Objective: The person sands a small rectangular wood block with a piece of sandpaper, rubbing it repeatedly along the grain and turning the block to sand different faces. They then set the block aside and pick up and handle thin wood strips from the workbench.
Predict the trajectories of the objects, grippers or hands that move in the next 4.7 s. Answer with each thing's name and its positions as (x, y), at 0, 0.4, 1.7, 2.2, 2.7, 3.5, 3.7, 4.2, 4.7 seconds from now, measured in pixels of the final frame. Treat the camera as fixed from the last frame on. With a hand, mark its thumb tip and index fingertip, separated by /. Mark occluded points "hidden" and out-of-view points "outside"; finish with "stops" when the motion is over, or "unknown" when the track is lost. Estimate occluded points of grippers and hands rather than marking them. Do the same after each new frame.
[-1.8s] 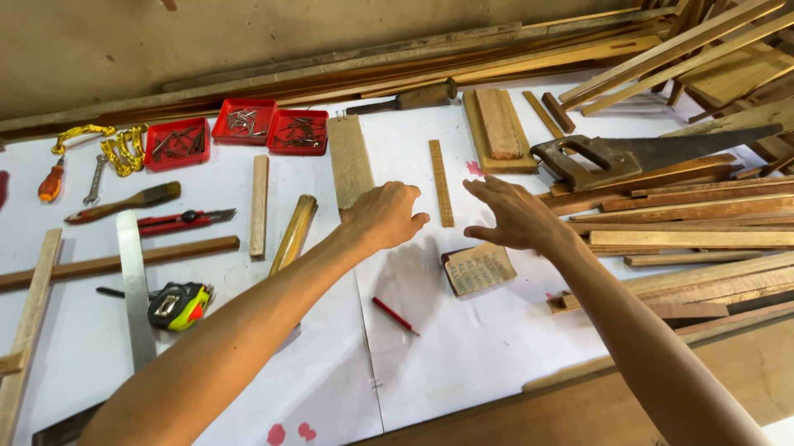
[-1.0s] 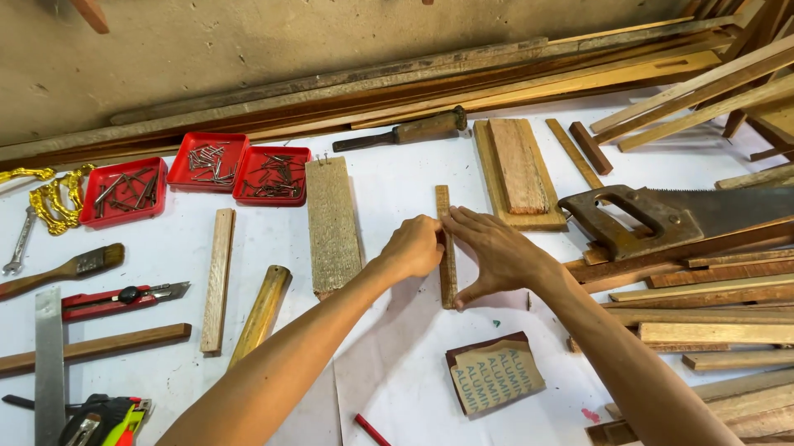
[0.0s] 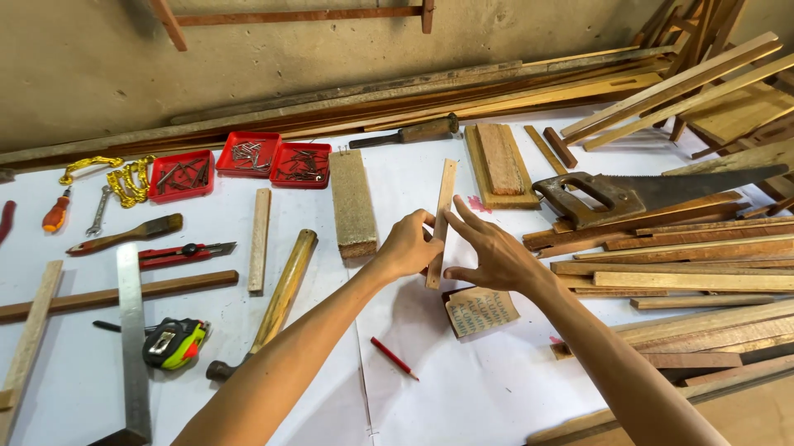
thin light wood strip: (440, 223) (378, 249) (344, 202) stops
folded maroon sandpaper: (480, 311) (480, 311) (480, 311) (480, 311) (480, 311) (454, 274) (414, 271) (305, 282) (335, 247)
left hand: (439, 241)/(435, 231) (380, 263)/(379, 251) (350, 262)/(344, 211) (352, 263)/(343, 213) (390, 273)/(391, 233) (446, 299)/(441, 276) (407, 288)/(399, 280) (287, 305)/(277, 290) (307, 264)/(317, 237)
right hand: (446, 280)/(448, 209) (391, 327)/(385, 231) (358, 255)/(355, 194) (360, 256)/(357, 200) (421, 280)/(416, 227) (460, 290)/(464, 278) (419, 286)/(422, 276) (310, 299)/(313, 286) (334, 255)/(324, 246)

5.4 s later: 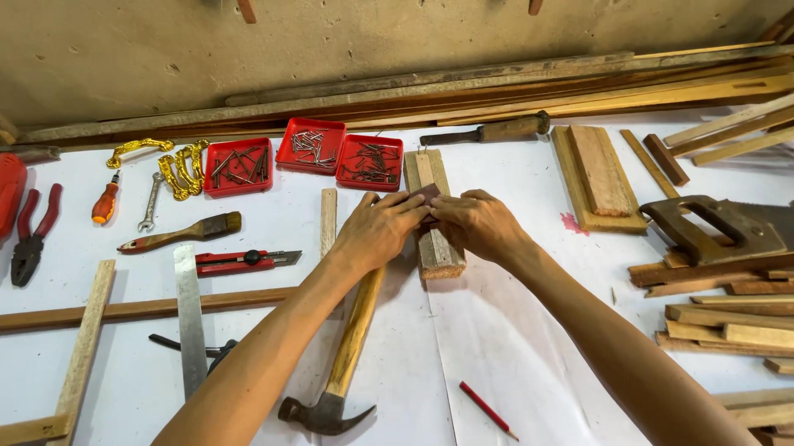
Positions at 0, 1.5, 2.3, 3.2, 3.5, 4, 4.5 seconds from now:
thin light wood strip: (432, 208) (429, 204) (424, 292) (427, 306) stops
rectangular wood block with nails: (435, 221) (432, 214) (426, 304) (431, 310) stops
folded maroon sandpaper: (426, 202) (423, 254) (422, 353) (408, 268) (418, 323) (406, 242) (420, 284)
left hand: (412, 223)/(423, 208) (431, 235)/(422, 215) (431, 341)/(416, 310) (420, 268)/(393, 237) (432, 324)/(409, 292) (415, 233)/(390, 212) (429, 284)/(401, 256)
right hand: (442, 224)/(435, 211) (446, 238)/(452, 211) (450, 365)/(448, 301) (436, 369)/(438, 256) (437, 369)/(431, 270) (431, 350)/(438, 236) (429, 348)/(430, 251)

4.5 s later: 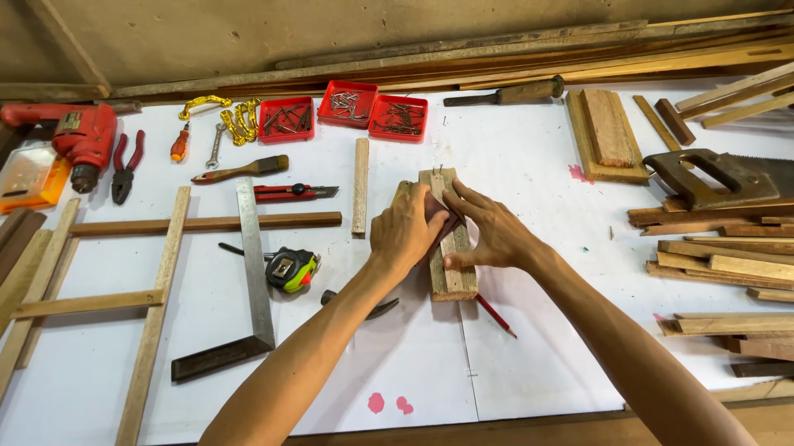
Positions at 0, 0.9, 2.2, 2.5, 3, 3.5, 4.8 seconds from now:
folded maroon sandpaper: (439, 218) (432, 187) (444, 216) (445, 244) (436, 189) (443, 245) (431, 197)
left hand: (447, 214)/(424, 190) (441, 182)/(419, 163) (450, 209)/(428, 186) (455, 241)/(431, 217) (443, 182)/(419, 169) (451, 238)/(431, 217) (426, 193)/(439, 190)
right hand: (445, 269)/(449, 192) (441, 256)/(456, 172) (447, 266)/(452, 190) (451, 279)/(451, 195) (447, 273)/(458, 177) (449, 274)/(456, 191) (451, 286)/(459, 188)

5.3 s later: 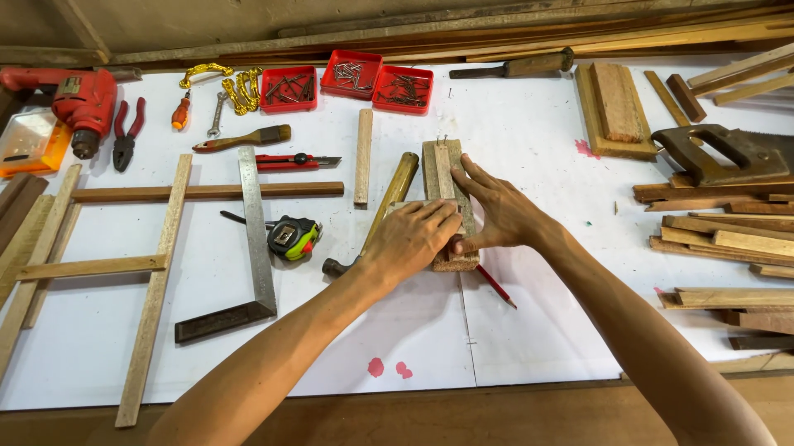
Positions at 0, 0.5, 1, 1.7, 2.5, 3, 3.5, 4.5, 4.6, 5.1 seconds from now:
thin light wood strip: (447, 188) (447, 199) (447, 194) (448, 197) (445, 190) (447, 205) (445, 198) (442, 185) (446, 194) (449, 201)
folded maroon sandpaper: (444, 238) (443, 158) (455, 241) (450, 155) (453, 210) (452, 162) (460, 249) (456, 223) (461, 238) (459, 182)
left hand: (445, 229)/(452, 214) (435, 157)/(442, 157) (459, 239)/(449, 235) (435, 154)/(444, 157) (441, 207)/(448, 201) (441, 165)/(444, 163) (450, 243)/(457, 240) (455, 223)/(454, 213) (456, 237)/(453, 235) (450, 182)/(451, 179)
right hand: (457, 257)/(459, 171) (455, 250)/(463, 161) (459, 251)/(452, 167) (454, 246)/(469, 158) (454, 254)/(465, 164) (451, 249)/(469, 157) (456, 255)/(457, 171) (453, 252)/(464, 166) stops

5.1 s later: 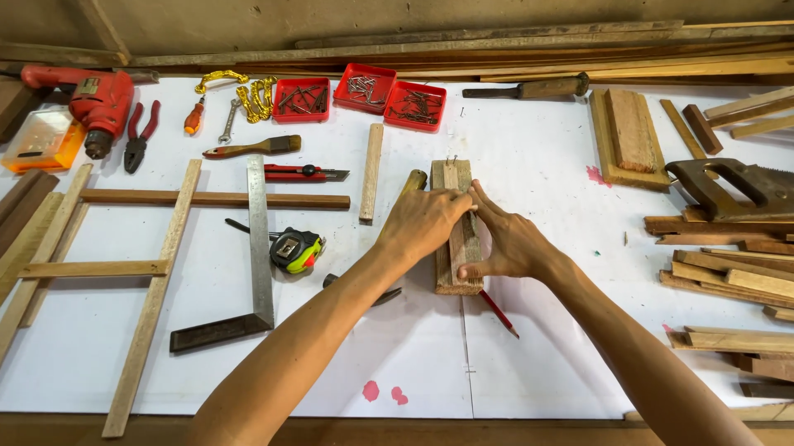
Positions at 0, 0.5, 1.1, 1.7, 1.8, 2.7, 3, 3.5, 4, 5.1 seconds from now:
thin light wood strip: (455, 228) (454, 234) (453, 211) (453, 233) (447, 224) (447, 224) (447, 224) (447, 224) (447, 224) (427, 217)
folded maroon sandpaper: (466, 209) (461, 198) (466, 245) (436, 181) (422, 179) (228, 239) (233, 271) (204, 274) stops
left hand: (458, 208)/(459, 205) (449, 198)/(461, 195) (461, 247)/(460, 237) (434, 186)/(448, 177) (420, 184)/(432, 173) (202, 226)/(188, 198) (212, 257)/(192, 223) (270, 232)/(264, 211) (439, 233)/(429, 203) (428, 247)/(422, 239)
right hand: (459, 279)/(475, 188) (458, 279)/(473, 194) (461, 278)/(477, 190) (459, 282)/(474, 197) (465, 269)/(476, 199) (250, 282)/(232, 203) (232, 313)/(224, 256) (316, 266)/(293, 207) (456, 249)/(452, 209) (443, 254)/(431, 218)

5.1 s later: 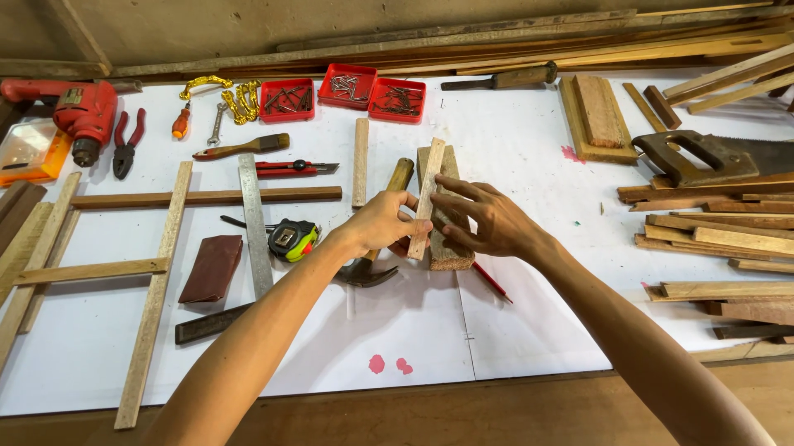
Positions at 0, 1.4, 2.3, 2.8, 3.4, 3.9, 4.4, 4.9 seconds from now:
thin light wood strip: (427, 198) (353, 170) (357, 164) stops
rectangular wood block with nails: (447, 208) (447, 208) (436, 208) (475, 193) (609, 150) (636, 89) (632, 100) (626, 94)
left hand: (431, 223)/(424, 218) (357, 179)/(347, 175) (427, 204)/(414, 196) (468, 203)/(457, 172) (601, 161)/(586, 124) (628, 96)/(617, 73) (628, 103)/(610, 97) (576, 121)/(553, 130)
right hand: (445, 230)/(431, 197) (363, 203)/(351, 168) (436, 212)/(454, 166) (479, 202)/(492, 164) (616, 163)/(628, 127) (638, 99)/(649, 73) (635, 106)/(639, 90) (637, 100)/(649, 117)

